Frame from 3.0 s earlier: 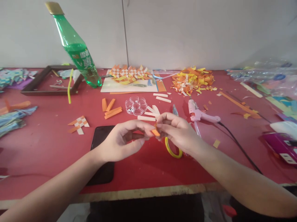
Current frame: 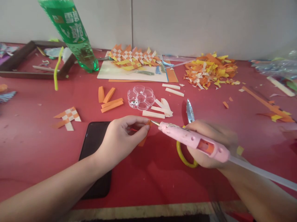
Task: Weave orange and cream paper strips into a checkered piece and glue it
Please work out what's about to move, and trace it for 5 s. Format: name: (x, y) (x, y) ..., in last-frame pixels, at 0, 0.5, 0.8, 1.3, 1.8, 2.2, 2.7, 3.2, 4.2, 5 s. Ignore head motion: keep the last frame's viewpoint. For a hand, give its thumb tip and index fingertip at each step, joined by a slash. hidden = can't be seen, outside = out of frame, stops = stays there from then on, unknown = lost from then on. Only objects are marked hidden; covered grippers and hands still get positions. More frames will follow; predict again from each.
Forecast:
orange paper strip: (144, 138) (147, 132) (145, 131) (145, 130) (145, 131) (144, 130) (147, 131) (153, 137) (154, 143) (153, 145)
pink hot glue gun: (194, 140) (200, 131) (207, 111) (213, 110) stops
folded cream paper strip: (159, 107) (159, 107) (159, 107) (159, 107) (161, 108) (172, 104) (167, 128) (161, 130) (166, 133) (171, 135)
left hand: (148, 127)/(147, 124) (147, 125)/(147, 123) (146, 124)/(146, 122) (146, 122)/(144, 120) (145, 123)/(145, 122) (146, 123)/(145, 121) (147, 124)/(146, 122) (153, 132)/(154, 130) (157, 136)/(158, 135) (157, 136)/(158, 138)
right hand: (189, 135)/(189, 140) (197, 127)/(197, 129) (215, 113)/(206, 106) (190, 108)/(187, 105) (170, 112)/(171, 112) (178, 114)/(178, 111) (170, 130)/(166, 129) (163, 132)/(161, 127) (163, 134)/(162, 136) (164, 137)/(163, 137)

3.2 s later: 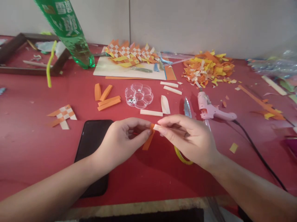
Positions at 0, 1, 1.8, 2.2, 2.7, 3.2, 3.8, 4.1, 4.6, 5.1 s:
orange paper strip: (151, 136) (152, 141) (151, 143) (153, 143) (150, 143) (152, 140) (153, 136) (155, 145) (162, 131) (157, 133)
folded cream paper strip: (159, 128) (164, 131) (168, 133) (170, 133) (169, 134) (169, 135) (162, 128) (161, 133) hidden hidden
left hand: (151, 131)/(152, 128) (155, 134)/(155, 134) (154, 135)/(156, 136) (154, 135)/(157, 137) (154, 134)/(155, 136) (152, 135)/(154, 138) (147, 127)/(152, 120) (153, 138)/(160, 129) (155, 136)/(154, 135) (158, 138)/(157, 142)
right hand: (160, 130)/(159, 125) (160, 133)/(160, 134) (161, 135)/(161, 136) (161, 134)/(161, 136) (162, 136)/(161, 137) (161, 137)/(162, 142) (164, 129)/(167, 137) (163, 133)/(164, 138) (162, 137)/(161, 138) (160, 134)/(163, 140)

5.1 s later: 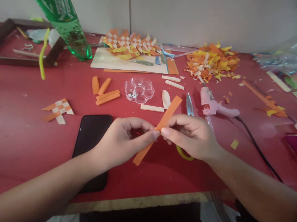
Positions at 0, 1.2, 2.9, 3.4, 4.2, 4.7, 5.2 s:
orange paper strip: (158, 129) (158, 127) (150, 119) (150, 120) (150, 120) (150, 121) (148, 118)
pink hot glue gun: (213, 105) (213, 105) (201, 139) (199, 139) (197, 140) (196, 136) (216, 104)
left hand: (159, 134)/(158, 138) (155, 132)/(155, 138) (147, 124)/(148, 127) (145, 126)/(148, 129) (145, 126)/(147, 129) (146, 126)/(147, 129) (149, 122)/(145, 126)
right hand: (161, 130)/(164, 136) (159, 130)/(163, 137) (186, 134)/(187, 132) (189, 133)/(189, 135) (191, 133)/(193, 139) (192, 131)/(195, 136) (231, 104)/(218, 97)

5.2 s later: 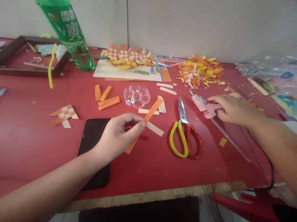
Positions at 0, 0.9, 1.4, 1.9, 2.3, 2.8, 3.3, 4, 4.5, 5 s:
orange paper strip: (145, 120) (142, 117) (143, 117) (148, 125) (147, 125) (146, 124) (146, 125) (146, 125) (148, 127) (148, 125)
folded cream paper strip: (155, 129) (153, 126) (154, 126) (155, 134) (151, 134) (150, 135) (150, 135) (151, 135) (151, 137) (155, 136)
folded cream paper strip: (148, 112) (154, 109) (161, 112) (168, 117) (168, 118) (167, 117) (167, 116) (168, 116) (166, 119) (162, 119)
left hand: (146, 123)/(143, 127) (143, 118)/(141, 122) (144, 119)/(142, 123) (145, 128)/(144, 131) (143, 128)/(143, 131) (140, 129)/(141, 131) (141, 129)/(142, 132) (142, 128)/(141, 131) (144, 129)/(144, 134) (146, 127)/(145, 131)
right hand: (219, 107)/(208, 101) (158, 113)/(162, 115) (166, 118)/(161, 114) (172, 111)/(170, 104) (169, 111)/(173, 100) (170, 112)/(176, 101) (170, 112)/(178, 101) (170, 113)/(179, 100) (167, 117)/(174, 103) (163, 123)/(161, 112)

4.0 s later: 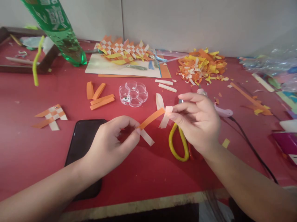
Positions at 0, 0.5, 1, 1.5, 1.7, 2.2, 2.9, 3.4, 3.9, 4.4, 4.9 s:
orange paper strip: (142, 126) (143, 129) (144, 127) (146, 126) (146, 127) (145, 127) (147, 131) (146, 131) (146, 131) (147, 132) (153, 129)
folded cream paper strip: (147, 138) (147, 141) (151, 140) (152, 139) (152, 138) (152, 137) (155, 141) (155, 143) (155, 145) (154, 147) (154, 148)
folded cream paper strip: (166, 117) (164, 121) (159, 120) (156, 119) (153, 123) (151, 126) (155, 134) (155, 136) (156, 138) (156, 141) (156, 143)
left hand: (137, 131)/(137, 133) (140, 132)/(139, 137) (142, 130)/(141, 134) (142, 130)/(141, 135) (141, 130)/(142, 135) (141, 130)/(142, 134) (143, 133)/(147, 135) (143, 132)/(147, 136) (147, 134)/(148, 134) (147, 135)/(149, 136) (151, 133)/(152, 135)
right hand: (169, 114)/(178, 99) (165, 118)/(173, 102) (160, 125)/(159, 112) (159, 122)/(157, 119) (158, 125)/(154, 122) (156, 129)/(152, 125) (153, 129)/(151, 130) (154, 130)/(151, 130) (153, 131)/(151, 132) (152, 133)/(153, 137) (150, 137)/(153, 137)

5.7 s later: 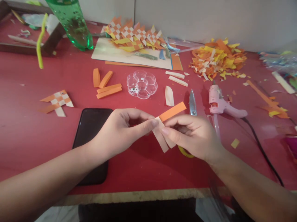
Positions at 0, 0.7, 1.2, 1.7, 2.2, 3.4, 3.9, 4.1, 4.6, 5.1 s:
orange paper strip: (161, 118) (154, 115) (150, 113) (145, 114) (144, 115) (143, 115) (154, 115) (165, 139) (150, 141) (150, 139)
folded cream paper strip: (161, 140) (162, 138) (161, 131) (160, 121) (161, 123) (160, 120) (163, 119) (163, 126) (159, 132) (157, 132)
folded cream paper strip: (165, 132) (162, 125) (162, 124) (166, 115) (164, 116) (164, 114) (169, 115) (159, 122) (158, 127) (155, 128)
left hand: (159, 121)/(159, 126) (157, 120)/(156, 127) (155, 118)/(156, 121) (151, 109)/(149, 116) (152, 109)/(148, 120) (149, 111)/(148, 118) (154, 118)/(154, 118) (156, 136)/(163, 142) (150, 140)/(148, 142) (147, 135)/(151, 138)
right hand: (159, 132)/(162, 133) (163, 128)/(168, 136) (165, 126)/(170, 135) (166, 122)/(170, 129) (174, 117)/(169, 118) (170, 119)/(171, 113) (177, 115)/(176, 113) (181, 115)/(168, 113) (173, 125)/(163, 129) (163, 124)/(159, 127)

